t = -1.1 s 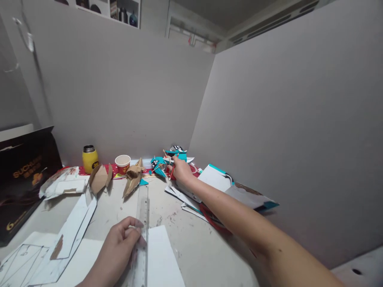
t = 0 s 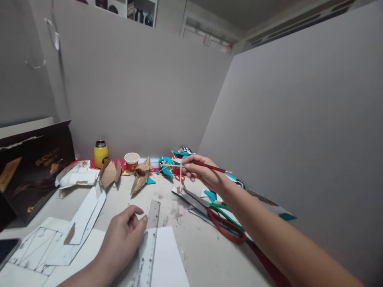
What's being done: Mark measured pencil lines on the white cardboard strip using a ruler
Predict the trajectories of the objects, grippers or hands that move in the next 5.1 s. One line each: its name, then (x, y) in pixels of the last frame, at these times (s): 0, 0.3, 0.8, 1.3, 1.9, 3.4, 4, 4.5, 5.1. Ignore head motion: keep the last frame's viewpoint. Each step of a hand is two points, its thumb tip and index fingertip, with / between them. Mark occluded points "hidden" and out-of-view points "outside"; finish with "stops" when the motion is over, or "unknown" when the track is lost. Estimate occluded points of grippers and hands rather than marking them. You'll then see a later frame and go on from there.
red pencil: (209, 167) (198, 183) (192, 189) (189, 194) (185, 194) (185, 203) (179, 200) (180, 200) (208, 188)
crossed wooden stick oars: (180, 171) (172, 199) (170, 209) (161, 199) (164, 206) (161, 207) (160, 208) (161, 207) (181, 187)
left hand: (147, 215)/(145, 218) (149, 211)/(142, 195) (151, 212)/(150, 218) (144, 205)/(143, 214) (151, 209)/(152, 217) (149, 212)/(146, 221) (152, 214)/(148, 223) (153, 215)/(149, 222) (151, 215)/(151, 211)
right hand: (184, 165)/(183, 165) (174, 190)/(173, 188) (170, 200)/(169, 199) (162, 191)/(159, 196) (157, 196)/(158, 202) (156, 192)/(151, 202) (155, 199)/(155, 202) (156, 199)/(156, 201) (180, 177)/(180, 183)

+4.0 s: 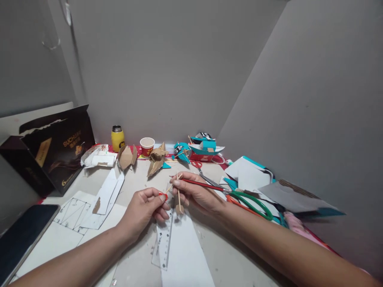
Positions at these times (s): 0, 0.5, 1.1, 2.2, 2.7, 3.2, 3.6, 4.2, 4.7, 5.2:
clear plastic ruler: (165, 230) (165, 230) (165, 230) (165, 230) (165, 230) (165, 230) (172, 218) (168, 200) (178, 210) (181, 210)
red pencil: (199, 183) (200, 183) (233, 172) (198, 140) (210, 136) (187, 190) (175, 189) (177, 183) (191, 182) (197, 180)
crossed wooden stick oars: (178, 190) (178, 189) (201, 171) (192, 143) stops
left hand: (170, 195)/(166, 202) (171, 195)/(167, 202) (169, 195)/(168, 192) (171, 196)/(170, 198) (170, 197)/(169, 198) (165, 200)/(162, 192) (166, 217)/(165, 195) (157, 208)/(157, 189) (170, 196)/(162, 180) (169, 194)/(162, 202)
right hand: (173, 181)/(173, 184) (174, 180)/(174, 183) (201, 160)/(200, 167) (192, 135)/(194, 133) (198, 133)/(199, 131) (178, 186)/(174, 173) (167, 195)/(167, 173) (169, 179)/(169, 170) (172, 180)/(170, 183) (174, 177)/(177, 181)

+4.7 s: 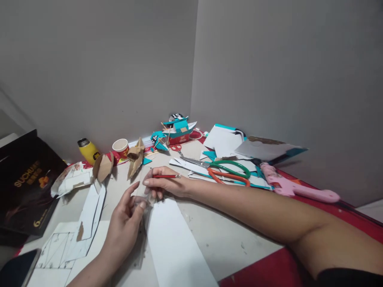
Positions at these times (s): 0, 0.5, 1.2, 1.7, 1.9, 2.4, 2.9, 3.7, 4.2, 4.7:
clear plastic ruler: (142, 217) (146, 216) (148, 211) (154, 218) (156, 213) (158, 219) (162, 219) (155, 211) (158, 220) (154, 212)
red pencil: (164, 176) (168, 172) (173, 168) (172, 169) (172, 168) (172, 171) (171, 169) (173, 164) (173, 168) (175, 166)
left hand: (145, 199)/(138, 183) (144, 197)/(141, 207) (128, 190)/(128, 214) (151, 203)/(149, 216) (154, 206)/(153, 209) (154, 205)/(153, 214) (155, 210)/(154, 206) (154, 206)/(150, 207) (157, 210)/(154, 221) (150, 204)/(150, 221)
right hand: (142, 182)/(145, 184) (145, 178)/(151, 180) (146, 173)/(152, 177) (146, 175)/(155, 181) (148, 172)/(156, 177) (147, 174)/(155, 179) (146, 171)/(153, 177) (151, 155)/(149, 160) (145, 176)/(152, 179) (148, 171)/(155, 175)

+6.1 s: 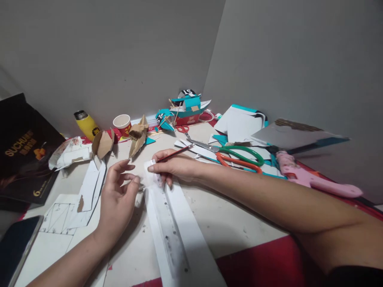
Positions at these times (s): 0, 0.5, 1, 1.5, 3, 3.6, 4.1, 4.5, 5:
clear plastic ruler: (166, 214) (161, 215) (165, 227) (161, 230) (172, 241) (169, 233) (164, 220) (165, 229) (166, 243)
red pencil: (174, 154) (176, 154) (180, 151) (178, 154) (175, 156) (173, 158) (168, 157) (165, 160) (167, 163)
left hand: (140, 177)/(132, 163) (153, 183)/(140, 164) (162, 196)/(148, 169) (158, 193)/(154, 183) (165, 211)/(166, 189) (184, 276)/(186, 212) (167, 238)/(181, 211) unknown
right hand: (145, 172)/(153, 168) (144, 159)/(154, 165) (151, 149)/(158, 157) (152, 152)/(157, 158) (153, 151)/(151, 155) (152, 154)/(152, 157) (153, 155)/(149, 155) (151, 158)/(149, 158) (153, 159)/(150, 160)

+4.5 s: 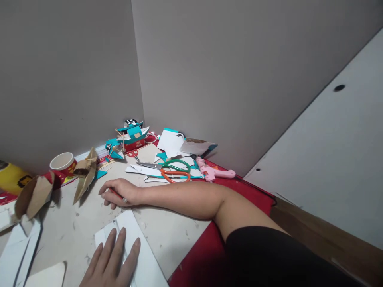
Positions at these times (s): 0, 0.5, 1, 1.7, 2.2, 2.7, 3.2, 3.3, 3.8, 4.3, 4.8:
clear plastic ruler: (124, 278) outside outside (117, 286) (109, 272) outside outside outside outside outside outside
red pencil: (117, 195) (119, 197) (119, 198) (120, 197) (122, 198) (122, 199) (120, 199) (120, 200) (119, 201) (119, 200) (122, 211)
white cardboard strip: (141, 252) (141, 252) (141, 252) (141, 252) (141, 252) (141, 252) (141, 252) (141, 252) (141, 252) (141, 252) (141, 284)
right hand: (102, 197)/(99, 198) (104, 198)/(101, 200) (106, 200)/(101, 201) (106, 199)/(102, 203) (107, 200)/(104, 204) (106, 201)/(103, 204) (106, 201)/(102, 204) (106, 202)/(102, 205) (105, 201)/(102, 205) (105, 201)/(102, 205) (105, 207)/(103, 209)

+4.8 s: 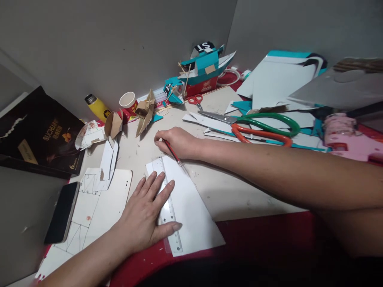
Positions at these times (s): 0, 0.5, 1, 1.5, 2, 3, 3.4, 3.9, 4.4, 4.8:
clear plastic ruler: (168, 206) (161, 205) (161, 200) (160, 196) (161, 196) (160, 194) (161, 194) stops
red pencil: (172, 151) (167, 159) (160, 153) (169, 150) (172, 144) (179, 128) (174, 107) (193, 152) (194, 155) (195, 157)
white cardboard strip: (184, 207) (182, 213) (177, 201) (177, 197) stops
left hand: (179, 226)/(174, 183) (169, 221)/(169, 182) (170, 214)/(168, 178) (169, 212)/(165, 170) (164, 196)/(166, 168) (164, 196)/(160, 164) (165, 196)/(159, 164) (166, 196)/(161, 166) (166, 197)/(164, 167) (165, 197)/(164, 168)
right hand: (158, 144)/(155, 145) (160, 150)/(161, 154) (154, 142)/(157, 144) (153, 138)/(156, 140) (154, 135)/(156, 138) (159, 122)/(153, 118) (153, 127)/(153, 135) (166, 166)/(171, 168) (168, 168)/(172, 173) (168, 169)/(171, 173)

